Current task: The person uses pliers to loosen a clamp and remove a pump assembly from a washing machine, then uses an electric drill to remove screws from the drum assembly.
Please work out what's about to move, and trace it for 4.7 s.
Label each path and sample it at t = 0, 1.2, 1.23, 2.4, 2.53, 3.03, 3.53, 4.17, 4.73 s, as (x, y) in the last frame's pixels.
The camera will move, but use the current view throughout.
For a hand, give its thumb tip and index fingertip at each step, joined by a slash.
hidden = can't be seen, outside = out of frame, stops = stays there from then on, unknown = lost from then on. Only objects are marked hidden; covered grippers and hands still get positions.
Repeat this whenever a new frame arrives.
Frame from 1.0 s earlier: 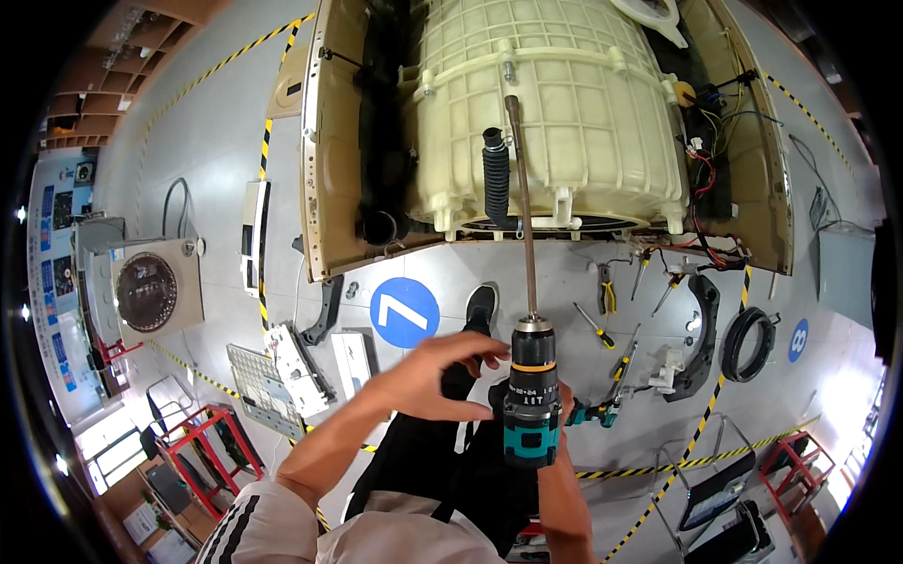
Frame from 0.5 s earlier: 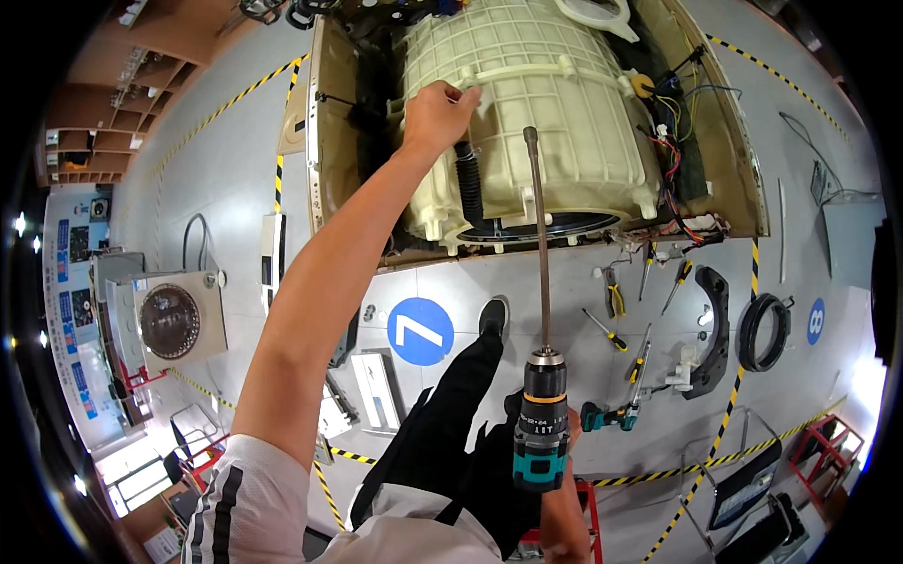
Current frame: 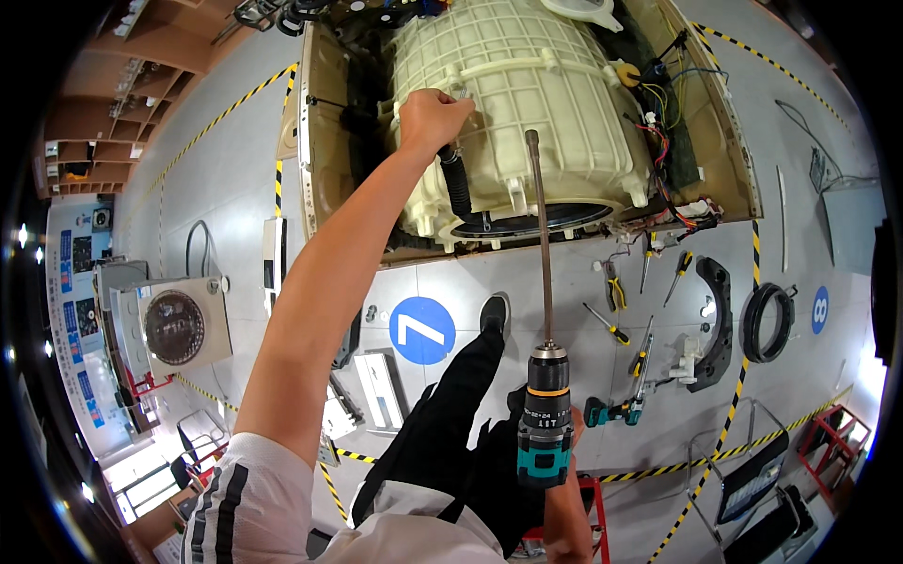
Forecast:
teal and black cordless drill with long socket bit: (545, 416) (523, 444) (521, 441) (498, 471) (508, 479) (528, 451) (465, 353) (451, 341) (451, 344)
left hand: (463, 104)/(452, 112) (390, 401)/(393, 402) (389, 398)/(393, 399) (422, 409)/(437, 413) (424, 404)/(453, 405) (477, 353)/(502, 350) (428, 237)/(450, 243) (421, 221)/(442, 232) (420, 224)/(441, 234)
right hand: (540, 413)/(543, 400) (526, 473)/(528, 469) (523, 472)/(525, 469) (486, 500)/(488, 496) (493, 500)/(498, 497) (550, 437)/(533, 442) (489, 349)/(473, 358) (475, 339)/(458, 344) (475, 344)/(458, 348)

